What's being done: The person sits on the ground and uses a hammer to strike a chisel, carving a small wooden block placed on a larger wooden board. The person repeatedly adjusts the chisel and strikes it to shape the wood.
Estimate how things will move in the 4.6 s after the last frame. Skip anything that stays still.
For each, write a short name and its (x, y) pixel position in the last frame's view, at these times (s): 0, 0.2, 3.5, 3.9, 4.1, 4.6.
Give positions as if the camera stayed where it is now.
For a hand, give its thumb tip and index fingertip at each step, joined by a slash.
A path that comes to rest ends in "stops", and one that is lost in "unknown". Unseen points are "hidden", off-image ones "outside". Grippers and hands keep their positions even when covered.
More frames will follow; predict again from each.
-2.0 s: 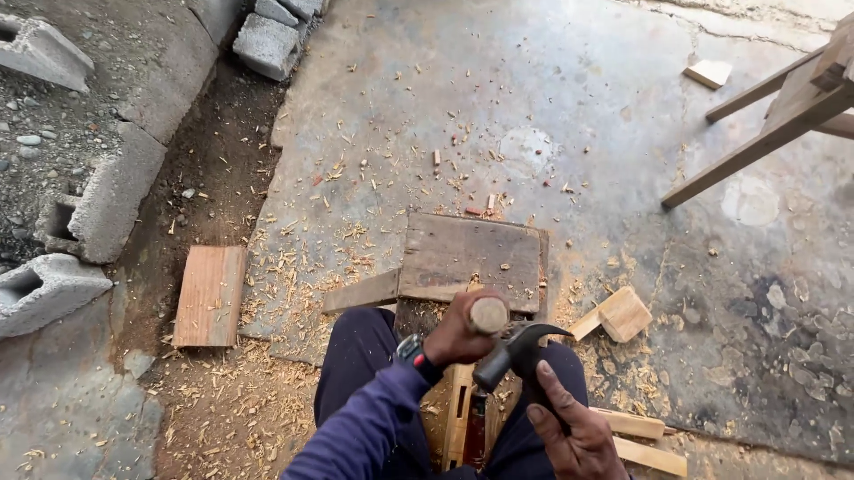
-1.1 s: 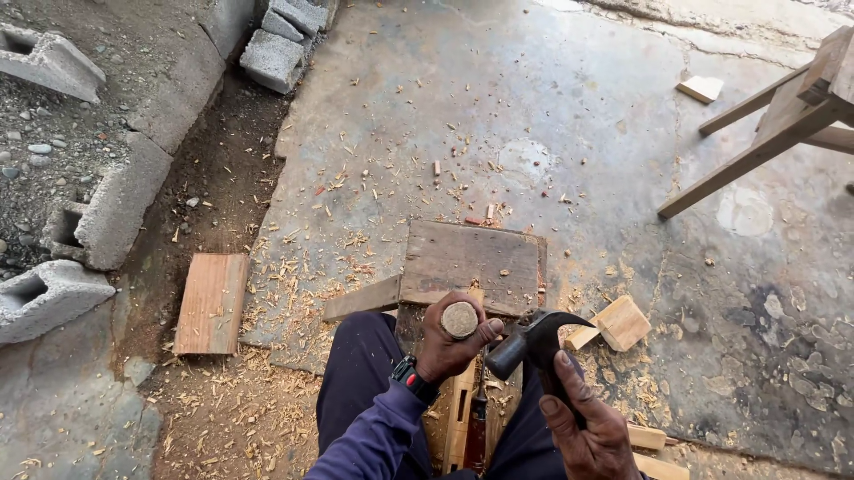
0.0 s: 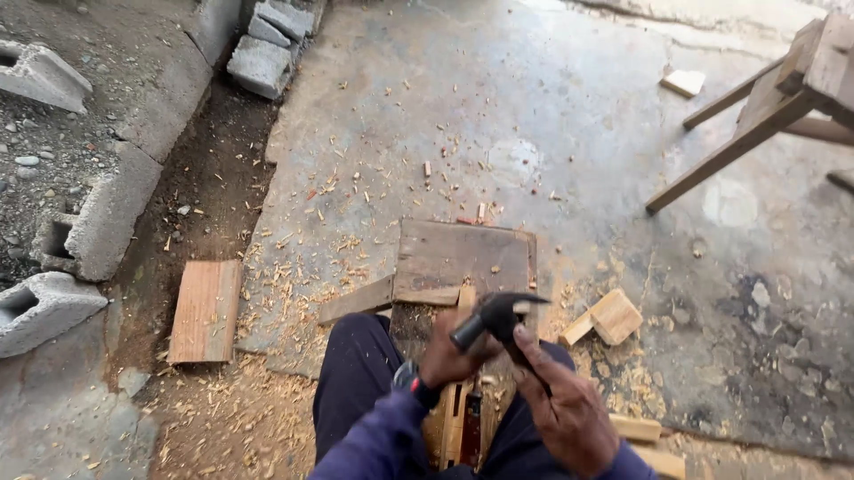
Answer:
claw hammer: (520, 349) (525, 366) hidden (483, 449) (487, 457) (500, 450)
wide chisel with pale wooden handle: (464, 341) (465, 350) (517, 322) stops
narrow chisel with reddish-brown handle: (472, 417) (472, 417) (476, 398) stops
left hand: (501, 340)/(490, 332) (506, 358)/(485, 346) (480, 412)/(484, 404) (488, 419)/(485, 409) (484, 412)/(487, 405) (484, 407)/(486, 400)

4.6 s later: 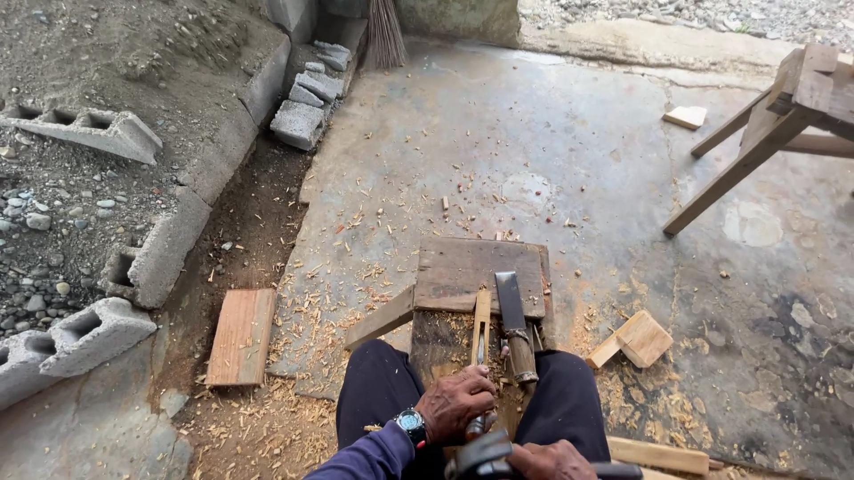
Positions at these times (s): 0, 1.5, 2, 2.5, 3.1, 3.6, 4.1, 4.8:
claw hammer: (514, 461) (529, 466) (535, 465) (521, 463) (521, 451) (531, 451) (542, 451) (540, 454)
narrow chisel with reddish-brown handle: (478, 395) (491, 395) (489, 389) (483, 392) (489, 347) (486, 404) (485, 394) (486, 384)
left hand: (489, 409)/(491, 402) (515, 425)/(498, 415) (513, 421)/(495, 412) (503, 421)/(489, 411) (503, 352)/(490, 345) (494, 434)/(495, 418) (494, 422)/(494, 413) (492, 411)/(490, 404)
right hand: (515, 463)/(514, 450) (531, 473)/(548, 456) (531, 474)/(531, 463) (520, 471)/(524, 459) (521, 465)/(540, 456) unknown

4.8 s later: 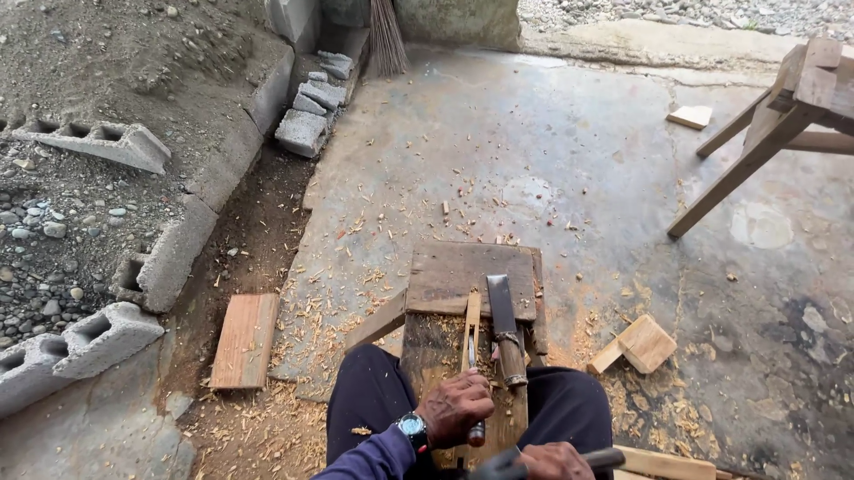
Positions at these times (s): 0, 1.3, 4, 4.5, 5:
claw hammer: (531, 465) hidden hidden hidden (553, 396)
narrow chisel with reddish-brown handle: (475, 393) (429, 367) (444, 270) (448, 308) (473, 341)
left hand: (480, 420)/(478, 413) (446, 377)/(461, 348) (477, 267)/(456, 285) (475, 297)/(462, 307) (501, 328)/(485, 333)

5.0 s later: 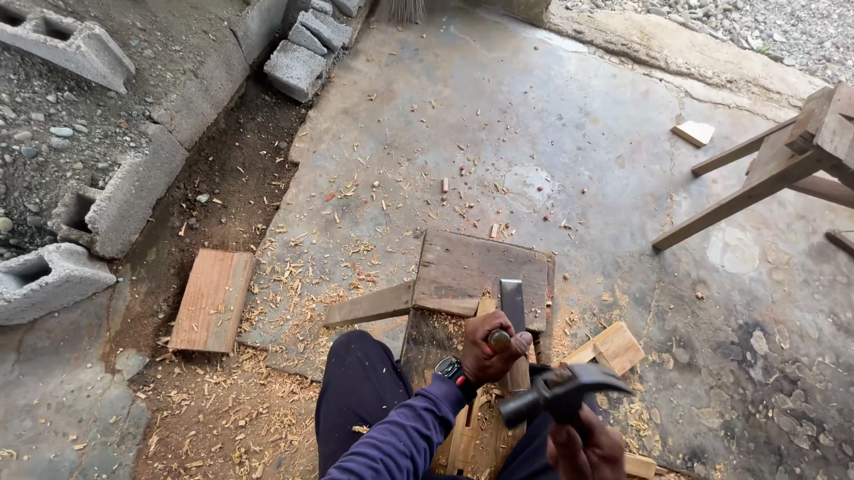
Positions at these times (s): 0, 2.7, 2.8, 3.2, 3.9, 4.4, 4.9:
claw hammer: (568, 411) hidden (573, 442) (574, 297) (599, 335) (588, 297) (586, 277)
narrow chisel with reddish-brown handle: (495, 344) (506, 297) (500, 296) (504, 297) (505, 278) (518, 293) (510, 294)
left hand: (528, 336)/(508, 336) (530, 295)/(512, 300) (528, 299)/(511, 302) (526, 299)/(511, 302) (534, 278)/(518, 285) (540, 295)/(530, 289) (528, 293)/(519, 296)

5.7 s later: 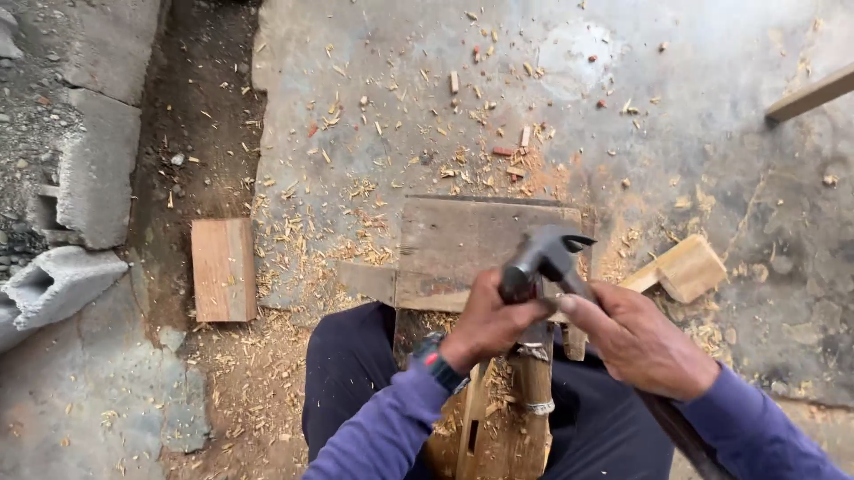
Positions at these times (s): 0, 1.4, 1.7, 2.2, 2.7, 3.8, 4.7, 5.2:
claw hammer: (598, 317) (603, 241) (576, 272) (566, 272) (578, 328) (662, 313) (612, 266) (603, 336)
narrow chisel with reddish-brown handle: (515, 296) (501, 275) (499, 281) (502, 270) (497, 343) (532, 288) (514, 276) (508, 289)
left hand: (550, 299)/(548, 283) (526, 273)/(518, 268) (523, 277)/(521, 267) (523, 269)/(514, 269) (525, 321)/(515, 322) (555, 288)/(545, 284) (535, 284)/(528, 268) (541, 309)/(533, 288)
right hand: (564, 301)/(575, 323) (572, 253)/(590, 268) (542, 268)/(574, 284) (547, 255)/(570, 279) (545, 316)/(562, 341) (629, 302)/(618, 308) (588, 265)/(599, 259) (568, 311)/(572, 337)

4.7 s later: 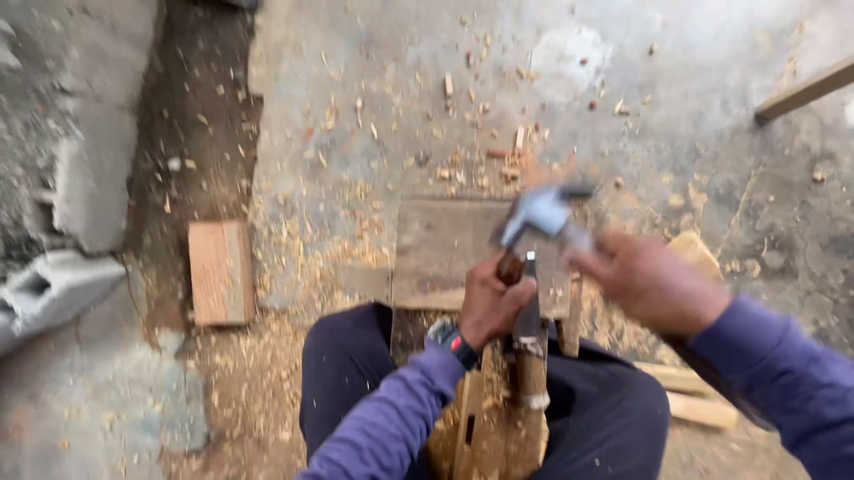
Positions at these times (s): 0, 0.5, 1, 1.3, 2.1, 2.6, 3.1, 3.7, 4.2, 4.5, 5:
claw hammer: (607, 264) (598, 334) (624, 339) (628, 292) (639, 348) (616, 322) (580, 309) (587, 270) (586, 260) (590, 257) (601, 333)
narrow chisel with reddish-brown handle: (508, 273) (503, 287) (502, 259) (492, 272) (492, 252) (505, 286) (501, 300) (508, 279) (504, 273) (507, 271) (496, 281)
left hand: (530, 282)/(523, 265) (535, 307)/(528, 286) (534, 272)/(518, 271) (521, 280)/(505, 283) (527, 259)/(509, 262) (532, 286)/(516, 289) (529, 299)/(530, 282) (531, 280)/(520, 277) (526, 277)/(520, 271) (525, 278)/(520, 263) (528, 301)/(512, 297)
right hand: (583, 263)/(594, 257) (563, 310)/(567, 336) (604, 320)/(606, 353) (601, 280)/(604, 304) (626, 335)/(611, 348) (594, 324)/(595, 329) (545, 310)/(582, 318) (550, 276)/(573, 284) (549, 248)/(586, 264) (550, 245)/(580, 264) (568, 309)/(580, 341)

